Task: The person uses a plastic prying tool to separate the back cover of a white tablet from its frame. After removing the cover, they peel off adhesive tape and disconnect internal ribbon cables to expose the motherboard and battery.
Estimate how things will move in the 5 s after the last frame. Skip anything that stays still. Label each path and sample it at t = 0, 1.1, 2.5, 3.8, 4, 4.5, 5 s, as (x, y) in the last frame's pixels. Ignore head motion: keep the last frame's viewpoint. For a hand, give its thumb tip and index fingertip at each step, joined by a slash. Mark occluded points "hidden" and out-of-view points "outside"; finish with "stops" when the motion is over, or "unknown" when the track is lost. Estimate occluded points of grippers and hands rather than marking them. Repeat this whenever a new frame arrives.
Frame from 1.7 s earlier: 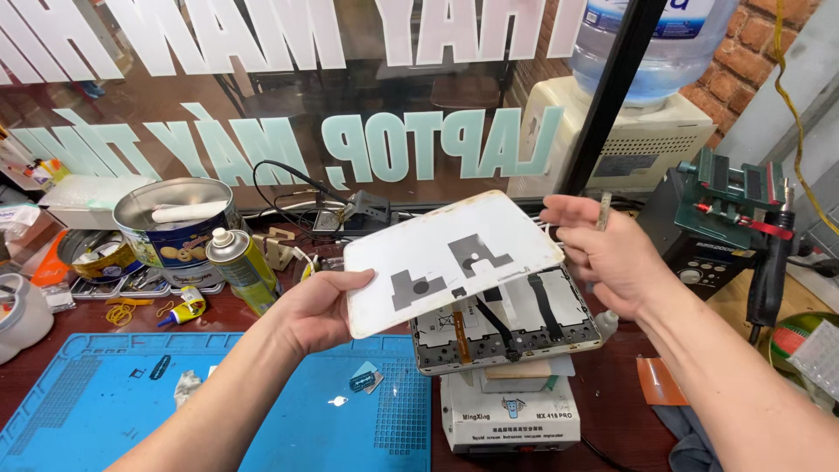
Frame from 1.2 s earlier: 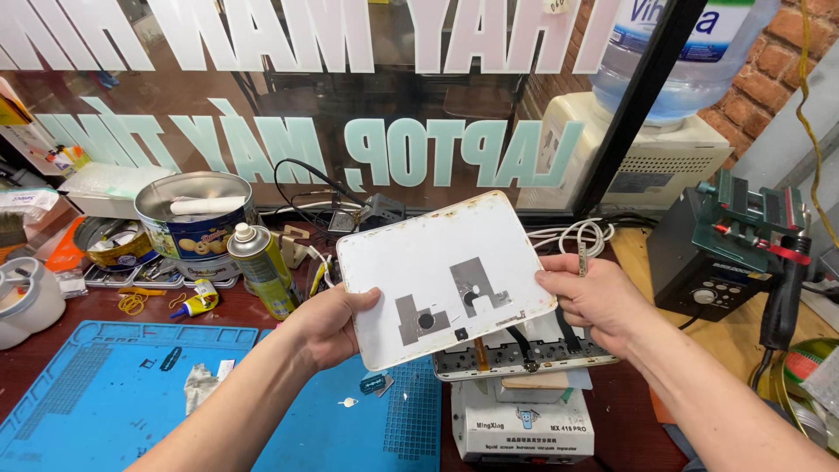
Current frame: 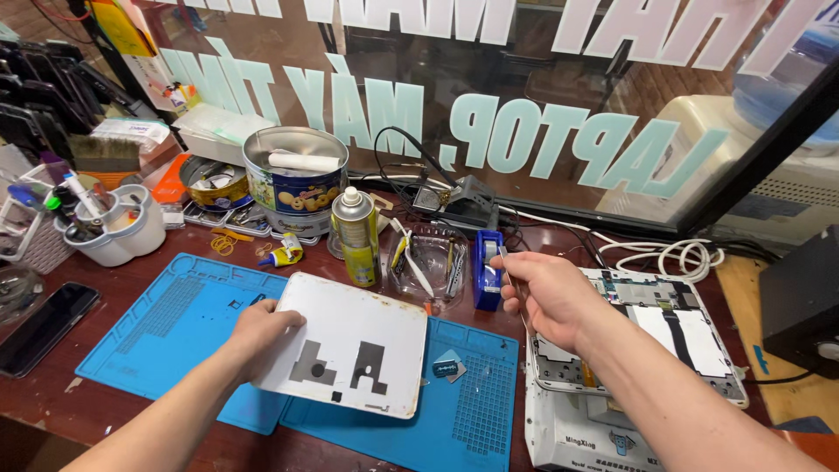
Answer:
white tablet back cover: (343, 346) (376, 350) stops
opened tablet body with exposed battery: (640, 336) (640, 336) (635, 343) (609, 340) (607, 336) (601, 342) (592, 336)
thin flat prying tool: (513, 282) (414, 307) (470, 342) stops
left hand: (300, 319)/(292, 313) (412, 322)/(414, 328) (570, 305)/(571, 294) (521, 283)/(522, 307) (460, 264)/(460, 268) (454, 266)/(457, 262) (440, 256)/(434, 248)
right hand: (504, 258)/(492, 264) (562, 276)/(554, 276) (640, 366)/(639, 332) (636, 348)/(639, 329) (629, 341)/(643, 327) (631, 349)/(649, 339) (624, 344)/(642, 334)

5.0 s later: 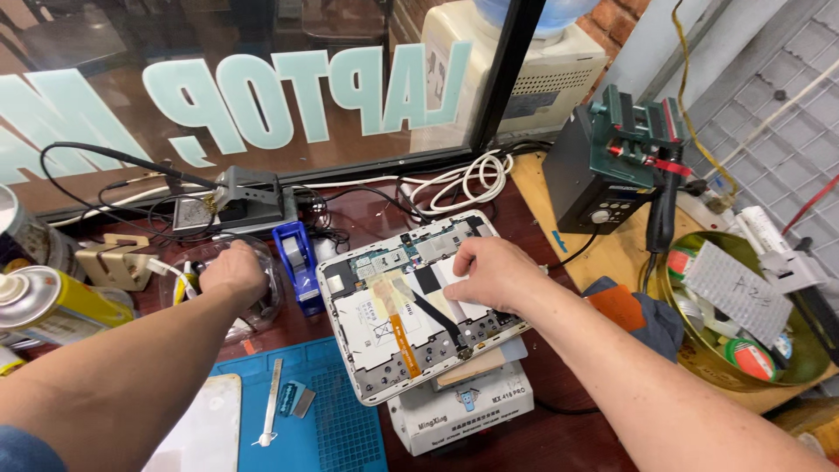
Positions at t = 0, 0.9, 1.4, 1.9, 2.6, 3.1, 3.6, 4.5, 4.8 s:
opened tablet body with exposed battery: (421, 304) (434, 306) (432, 308) (444, 310) stops
metal tweezers: hidden (214, 217) (374, 265) (413, 318) (416, 302) (414, 321) (411, 318) (408, 314) (408, 312)
left hand: (250, 270)/(241, 261) (235, 229)/(212, 223) (351, 256)/(353, 268) (368, 329)/(313, 293) (379, 329)/(349, 298) (380, 327)/(355, 299) (378, 326)/(354, 300) (402, 335)/(346, 301) (403, 336)/(345, 299)
right hand: (450, 299)/(464, 281) (440, 290)/(452, 275) (393, 276)/(375, 259) (418, 326)/(412, 314) (418, 309)/(417, 304) (425, 327)/(425, 322) (421, 329)/(416, 316) (419, 320)/(414, 314) (420, 314)/(414, 313)

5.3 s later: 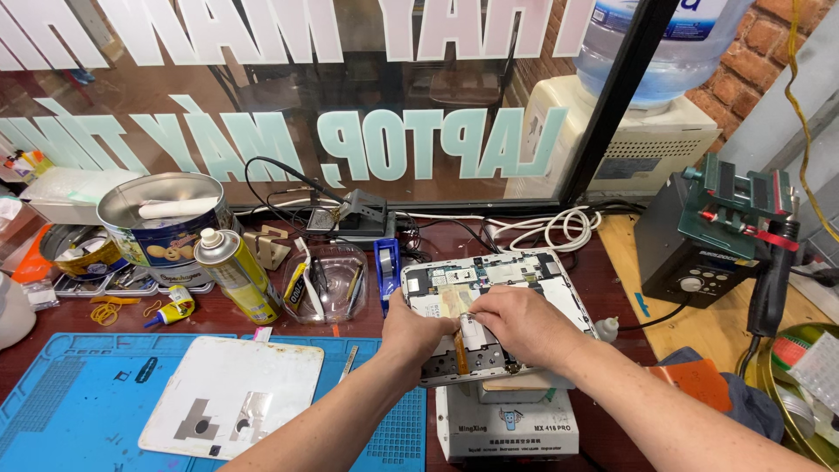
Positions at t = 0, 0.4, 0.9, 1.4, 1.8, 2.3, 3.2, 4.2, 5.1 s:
metal tweezers: (469, 315) (468, 312) (470, 299) (470, 306) (461, 301) (466, 283) (493, 265) (503, 308) (521, 324)
strip of yellowish adhesive tape: (450, 303) (450, 303) (450, 303) (449, 303) (449, 302) (451, 296) (457, 280) (462, 266) (335, 348)
left hand: (460, 325)/(421, 293) (460, 327)/(420, 297) (460, 328)/(420, 297) (460, 329)/(425, 293) (460, 332)/(422, 296) (459, 331)/(420, 297) (458, 333)/(422, 298) (449, 273)/(434, 256) (279, 387)/(282, 385)
right hand: (478, 316)/(473, 316) (478, 315)/(472, 315) (472, 307)/(473, 303) (466, 319)/(461, 310) (460, 307)/(461, 305) (461, 296)/(464, 301) (473, 283)/(475, 282) (480, 265)/(473, 271) (489, 281)/(490, 289)

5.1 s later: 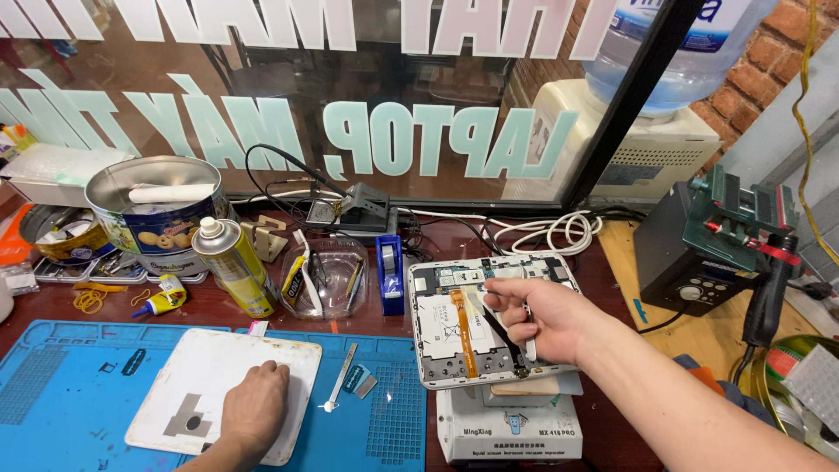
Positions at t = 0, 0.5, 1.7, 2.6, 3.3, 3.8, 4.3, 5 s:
metal tweezers: (528, 328) (534, 330) (490, 319) (493, 322) (485, 314) (487, 310) (487, 267) (487, 260)
strip of yellowish adhesive tape: (335, 349) (288, 376) (287, 383) stops
left hand: (279, 384)/(281, 382) (280, 388)/(290, 360) (469, 327)/(413, 266) stops
right hand: (497, 284)/(498, 291) (506, 285)/(502, 289) (503, 327)/(500, 321) (498, 327)/(499, 329) (499, 319)/(492, 313) (482, 318)/(476, 303) (481, 288)/(488, 289) (483, 274)/(489, 278)

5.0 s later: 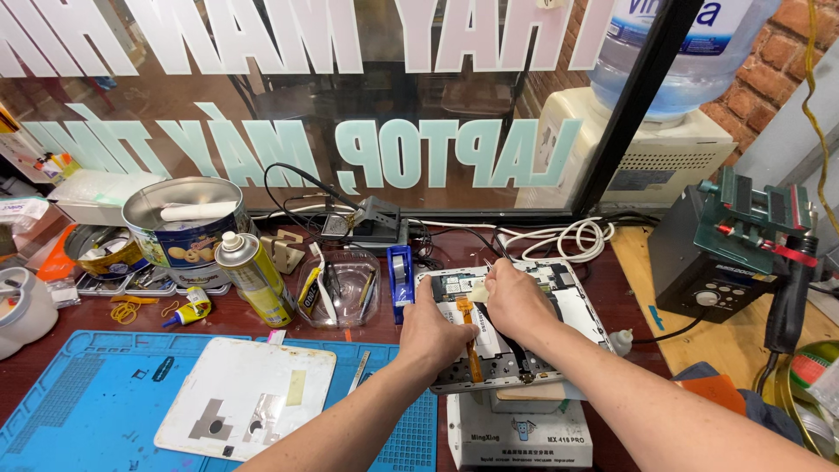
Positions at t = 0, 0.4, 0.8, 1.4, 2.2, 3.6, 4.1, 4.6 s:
opened tablet body with exposed battery: (514, 325) (512, 324) (513, 324) (510, 322) (510, 322) (496, 327) (500, 327) (503, 327)
metal tweezers: (492, 266) (505, 261) (519, 268) (474, 295) (393, 343) (543, 313) stops
piece of pale yellow adhesive tape: (478, 292) (481, 286) (486, 282) (451, 286) (358, 347) (302, 385) stops
left hand: (477, 336)/(419, 276) (477, 335)/(420, 276) (475, 335)/(420, 279) (430, 287)/(448, 314) (356, 352)/(362, 349) (409, 311)/(409, 310) (455, 302)/(459, 308) (447, 292)/(456, 301)
right hand: (488, 280)/(494, 284) (498, 279)/(499, 284) (506, 276)/(502, 282) (469, 288)/(465, 289) (379, 353)/(375, 340) (530, 331)/(524, 331) stops

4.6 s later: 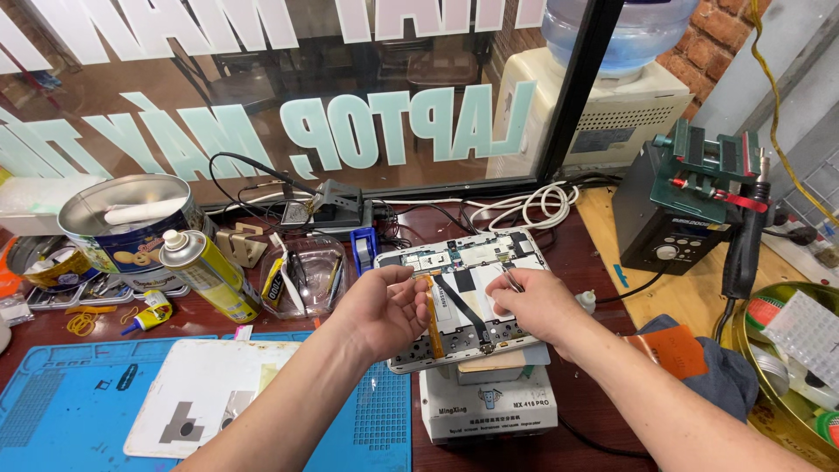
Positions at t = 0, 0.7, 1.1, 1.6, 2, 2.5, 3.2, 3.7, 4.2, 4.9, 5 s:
metal tweezers: (511, 282) (513, 282) (515, 281) (515, 278) (518, 274) (518, 274) (453, 268) (465, 271) (472, 270) (482, 265) (521, 245)
left hand: (410, 271)/(420, 279) (390, 279)/(387, 275) (416, 314)/(411, 302) (416, 310)/(406, 302) (418, 315)/(409, 307) stops
right hand: (498, 296)/(491, 298) (498, 298)/(493, 301) (498, 298)/(492, 300) (500, 295)/(494, 297) (502, 294)/(497, 293) (503, 295)/(497, 293) (453, 288)/(453, 286) (454, 290)/(460, 285) (461, 288)/(463, 284) (462, 274)/(463, 274) (498, 259)/(505, 254)

